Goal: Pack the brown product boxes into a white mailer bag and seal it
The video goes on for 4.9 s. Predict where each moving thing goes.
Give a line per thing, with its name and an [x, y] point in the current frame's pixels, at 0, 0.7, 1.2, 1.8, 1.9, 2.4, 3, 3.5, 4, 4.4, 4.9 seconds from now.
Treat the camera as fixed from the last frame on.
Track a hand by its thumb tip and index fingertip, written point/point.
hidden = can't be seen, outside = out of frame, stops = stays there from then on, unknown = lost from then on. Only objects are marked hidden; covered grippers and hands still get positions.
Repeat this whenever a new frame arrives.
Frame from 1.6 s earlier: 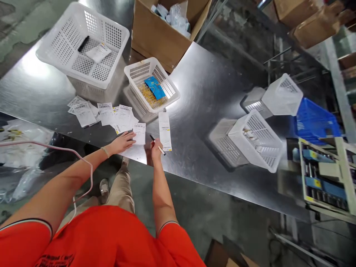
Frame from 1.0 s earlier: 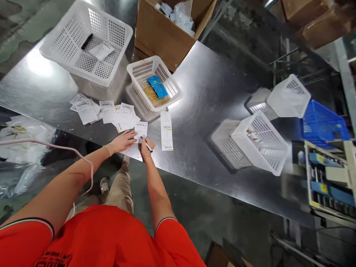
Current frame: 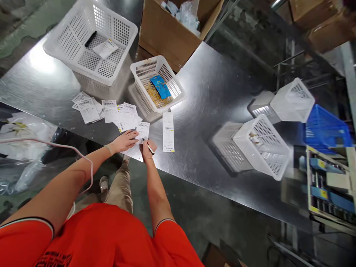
black and white pen: [149, 147] [146, 145] [140, 137] [138, 137] [138, 137] [139, 138] [142, 139] [151, 140] [147, 147] [127, 137] [151, 136]
white printed paper label: [143, 133] [146, 130] [150, 127] [150, 127] [150, 127] [150, 127] [150, 127] [150, 126] [151, 130] [133, 110] hidden
white printed paper label: hidden [125, 119] [125, 119] [125, 119] [125, 119] [125, 119] [125, 119] [129, 128] [105, 122] [82, 109] hidden
left hand: [133, 144]/[138, 143] [129, 133]/[133, 129] [123, 137]/[128, 133] [123, 137]/[129, 134] [124, 137]/[129, 134] [124, 137]/[130, 134] [124, 138]/[129, 135] [130, 144]/[136, 142] [117, 131]/[123, 130] [97, 120]/[99, 115] [131, 131]/[133, 126]
right hand: [144, 138]/[145, 147] [145, 139]/[143, 139] [135, 129]/[134, 138] stops

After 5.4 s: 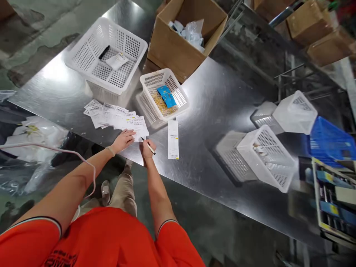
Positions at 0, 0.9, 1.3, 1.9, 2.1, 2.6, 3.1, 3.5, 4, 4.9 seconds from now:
black and white pen: [149, 146] [147, 146] [146, 147] [153, 148] [148, 141] [146, 147] [156, 142] [148, 146] stops
white printed paper label: [140, 128] [140, 128] [140, 128] [138, 133] [135, 133] [111, 131] stops
left hand: [132, 139]/[134, 142] [132, 140]/[136, 141] [132, 140]/[137, 141] [133, 141]/[136, 141] [136, 148]/[141, 144] [111, 145]/[115, 143] [133, 143]/[138, 141] stops
right hand: [144, 138]/[144, 145] [143, 138]/[143, 146] [142, 139]/[143, 147] [149, 138]/[147, 142] [145, 136]/[144, 135] [142, 138]/[142, 137] [152, 136]/[146, 143] [143, 138]/[143, 146] stops

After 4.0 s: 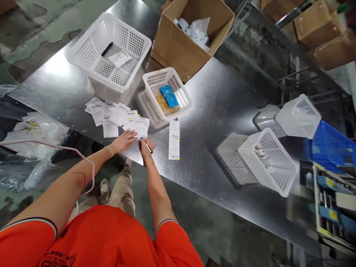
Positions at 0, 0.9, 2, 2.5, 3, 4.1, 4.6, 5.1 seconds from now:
black and white pen: [147, 146] [149, 146] [151, 141] [161, 141] hidden [148, 144] stops
white printed paper label: [142, 128] [142, 128] [131, 142] [112, 113] [115, 115] stops
left hand: [132, 142]/[137, 140] [132, 142]/[137, 140] [122, 155]/[128, 154] [110, 129]/[115, 129] [131, 146]/[138, 142] stops
right hand: [144, 139]/[143, 145] [145, 138]/[145, 146] [147, 132]/[145, 132] [160, 133]/[152, 138] unknown

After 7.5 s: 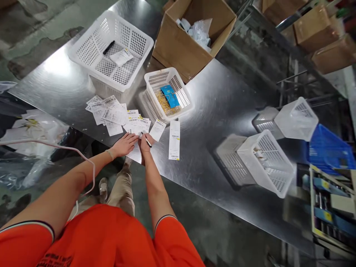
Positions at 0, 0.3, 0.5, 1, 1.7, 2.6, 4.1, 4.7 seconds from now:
black and white pen: [147, 140] [146, 140] [148, 141] [147, 141] [152, 146] [148, 140] stops
white printed paper label: [142, 128] [142, 128] [142, 128] [142, 128] [136, 131] [112, 115] stops
left hand: [133, 145]/[139, 140] [133, 146]/[138, 140] [133, 145]/[139, 140] [133, 146]/[139, 140] [135, 150]/[141, 143] [117, 129]/[123, 127] [133, 144]/[140, 140] [133, 144]/[139, 140]
right hand: [144, 132]/[142, 140] [144, 133]/[142, 140] [144, 134]/[142, 140] [144, 136]/[143, 142] [151, 139]/[149, 140] [144, 133]/[143, 140] [145, 132]/[144, 142] [146, 135]/[146, 142]

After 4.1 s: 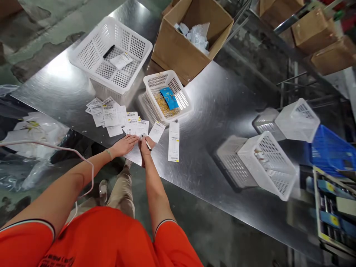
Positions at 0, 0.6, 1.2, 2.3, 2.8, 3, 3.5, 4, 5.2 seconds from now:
black and white pen: [147, 143] [148, 143] [157, 149] [146, 149] [143, 149] [142, 149] [142, 149] [143, 150] [145, 145]
white printed paper label: [142, 130] [142, 130] [139, 132] [110, 118] [110, 118] [110, 118] [110, 118] [110, 118] hidden
left hand: [132, 146]/[139, 142] [132, 145]/[138, 142] [132, 135]/[136, 136] [130, 140]/[132, 142] [130, 141]/[132, 143] [130, 141]/[132, 143] [130, 141]/[132, 143] [130, 141]/[132, 143] [128, 145]/[132, 141]
right hand: [144, 134]/[143, 144] [145, 137]/[145, 144] [155, 140]/[153, 145] [141, 139]/[140, 147] unknown

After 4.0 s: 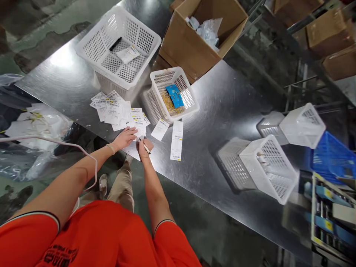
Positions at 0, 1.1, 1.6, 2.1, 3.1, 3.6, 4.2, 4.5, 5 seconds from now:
black and white pen: [146, 147] [148, 143] [145, 142] [146, 143] [146, 139] [146, 136] [154, 142] [150, 142] [148, 141]
white printed paper label: hidden [139, 128] [139, 128] [139, 128] [139, 128] [132, 141] [116, 117] stops
left hand: [133, 138]/[135, 139] [130, 141]/[135, 138] [130, 141]/[135, 138] [129, 142]/[135, 139] [130, 141]/[133, 137] [124, 154]/[130, 155] [131, 141]/[134, 136] [134, 145]/[138, 141] [134, 145]/[138, 141]

